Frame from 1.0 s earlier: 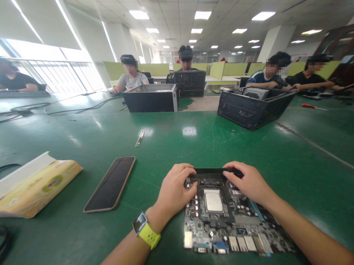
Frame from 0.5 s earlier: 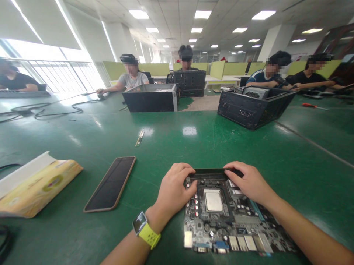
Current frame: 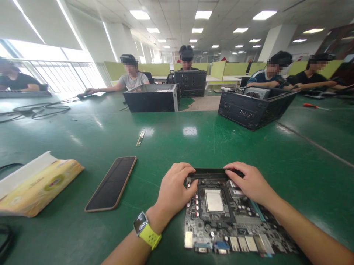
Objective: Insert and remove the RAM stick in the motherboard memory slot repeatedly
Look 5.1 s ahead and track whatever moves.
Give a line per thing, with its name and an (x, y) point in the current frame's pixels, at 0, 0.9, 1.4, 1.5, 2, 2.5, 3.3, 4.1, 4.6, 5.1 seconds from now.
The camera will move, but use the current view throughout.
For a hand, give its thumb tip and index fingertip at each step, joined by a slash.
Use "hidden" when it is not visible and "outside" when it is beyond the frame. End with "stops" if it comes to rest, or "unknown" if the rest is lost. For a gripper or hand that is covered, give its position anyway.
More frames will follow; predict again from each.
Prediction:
black motherboard: (233, 212) (233, 209) (249, 171) (238, 193) (236, 203) (236, 203) (236, 203) (252, 154) (232, 216) (232, 216)
green RAM stick: (210, 171) (210, 171) (229, 148) (217, 161) (210, 167) (210, 167) (210, 170) (232, 141) (206, 174) (205, 175)
left hand: (194, 180)/(196, 174) (186, 172)/(188, 168) (189, 175)/(192, 170) (191, 177)/(193, 171) (194, 183)/(196, 171) (195, 183)/(196, 173) (195, 183)/(196, 178) (189, 174)/(191, 170) (191, 181)/(192, 174) (184, 179)/(190, 176)
right hand: (228, 171)/(223, 172) (179, 253)/(192, 241) (228, 192)/(228, 196) (220, 202)/(216, 201) (229, 166)/(226, 165) (230, 165)/(225, 164) (229, 164)/(226, 164) (235, 172)/(235, 177) (227, 170)/(223, 166) (225, 170)/(222, 171)

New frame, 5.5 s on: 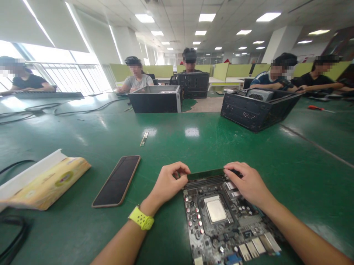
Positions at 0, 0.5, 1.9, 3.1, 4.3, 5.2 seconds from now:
black motherboard: (234, 216) (234, 216) (234, 216) (248, 174) (235, 209) (235, 209)
green RAM stick: (206, 175) (207, 176) (206, 177) (225, 151) (209, 171) (209, 171)
left hand: (184, 177)/(190, 176) (185, 178)/(192, 177) (187, 178)/(191, 177) (187, 173)/(190, 167) (184, 170)/(195, 177) (188, 170)/(195, 178)
right hand: (227, 171)/(223, 172) (228, 170)/(223, 172) (226, 172)/(223, 172) (222, 198)/(224, 199) (229, 168)/(226, 168) (228, 169)/(225, 168)

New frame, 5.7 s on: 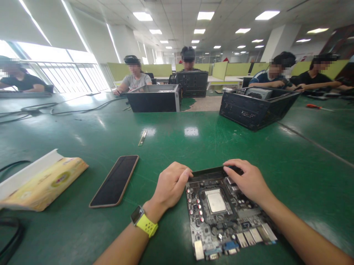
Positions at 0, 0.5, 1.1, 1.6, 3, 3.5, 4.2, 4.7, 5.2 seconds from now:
black motherboard: (234, 208) (234, 208) (247, 166) (231, 214) (231, 216) (231, 216) (244, 181) (231, 204) (231, 204)
green RAM stick: (207, 172) (207, 172) (225, 149) (207, 174) (202, 175) (202, 177) (219, 157) (209, 167) (209, 167)
left hand: (187, 170)/(194, 178) (186, 170)/(193, 177) (180, 166)/(185, 172) (185, 171)/(188, 173) (182, 171)/(184, 185) (178, 169)/(183, 183) (177, 167)/(178, 183) (182, 166)/(187, 175) (184, 166)/(194, 169)
right hand: (227, 168)/(224, 167) (227, 168)/(225, 165) (225, 187)/(227, 193) (227, 177)/(221, 174) (223, 172)/(220, 171) (224, 176)/(221, 171) (212, 202)/(215, 208) (217, 195)/(210, 187) (229, 167)/(226, 167)

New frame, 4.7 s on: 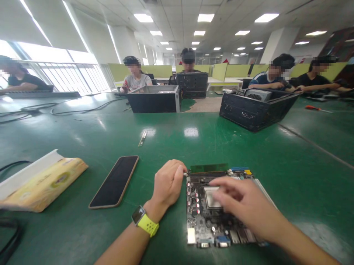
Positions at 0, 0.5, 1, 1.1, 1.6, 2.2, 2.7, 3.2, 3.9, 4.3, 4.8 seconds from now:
black motherboard: (231, 206) (231, 206) (231, 206) (231, 206) (231, 206) (232, 205) (259, 162) (224, 212) stops
green RAM stick: (209, 168) (209, 168) (208, 168) (208, 168) (207, 170) (207, 171) (240, 143) (198, 179) (210, 171) stops
left hand: (182, 167)/(187, 176) (184, 167)/(194, 170) (183, 167)/(192, 170) (183, 167)/(192, 170) (182, 166)/(190, 171) (179, 165)/(186, 169) (183, 166)/(188, 170) (180, 165)/(185, 175) (183, 165)/(191, 173) (182, 165)/(192, 170) (183, 165)/(191, 171)
right hand: (217, 196)/(210, 188) (229, 168)/(225, 168) (227, 168)/(224, 168) (228, 168)/(224, 168) (227, 169)/(225, 167) (188, 239)/(192, 236) (232, 178)/(235, 179) (223, 174)/(219, 162) (228, 175)/(226, 173) (226, 171)/(224, 173) (226, 173)/(223, 175)

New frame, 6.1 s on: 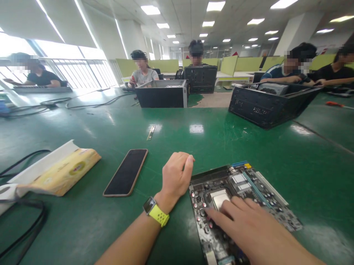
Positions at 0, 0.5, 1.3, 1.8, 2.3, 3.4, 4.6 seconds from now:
black motherboard: (239, 205) (239, 201) (238, 193) (237, 194) (237, 194) (237, 194) (276, 153)
green RAM stick: (210, 174) (210, 170) (217, 160) (219, 157) (219, 158) (219, 159) (256, 135)
left hand: (190, 158)/(195, 163) (188, 157)/(194, 163) (192, 160)/(198, 162) (195, 162)/(202, 157) (195, 161)/(202, 157) (196, 161)/(203, 159) (193, 158)/(197, 159)
right hand: (221, 242)/(211, 218) (201, 232)/(211, 235) (239, 161)/(239, 151) (237, 163)/(236, 158) (238, 163)/(236, 158) (238, 165)/(235, 160) (247, 163)/(246, 165)

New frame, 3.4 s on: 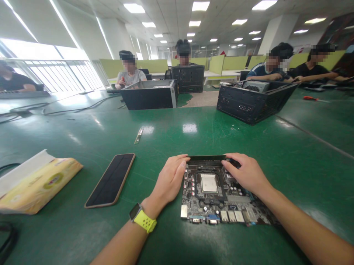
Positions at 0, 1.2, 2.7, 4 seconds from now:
black motherboard: (226, 191) (259, 148) (227, 192) (227, 192)
green RAM stick: (207, 158) (241, 132) (206, 157) (204, 161)
left hand: (184, 162)/(191, 160) (180, 159)/(185, 160) (179, 160)/(189, 161) (176, 158)/(185, 160)
right hand: (225, 162)/(223, 158) (234, 160)/(234, 162) (224, 159)/(221, 150) (179, 232)/(182, 217)

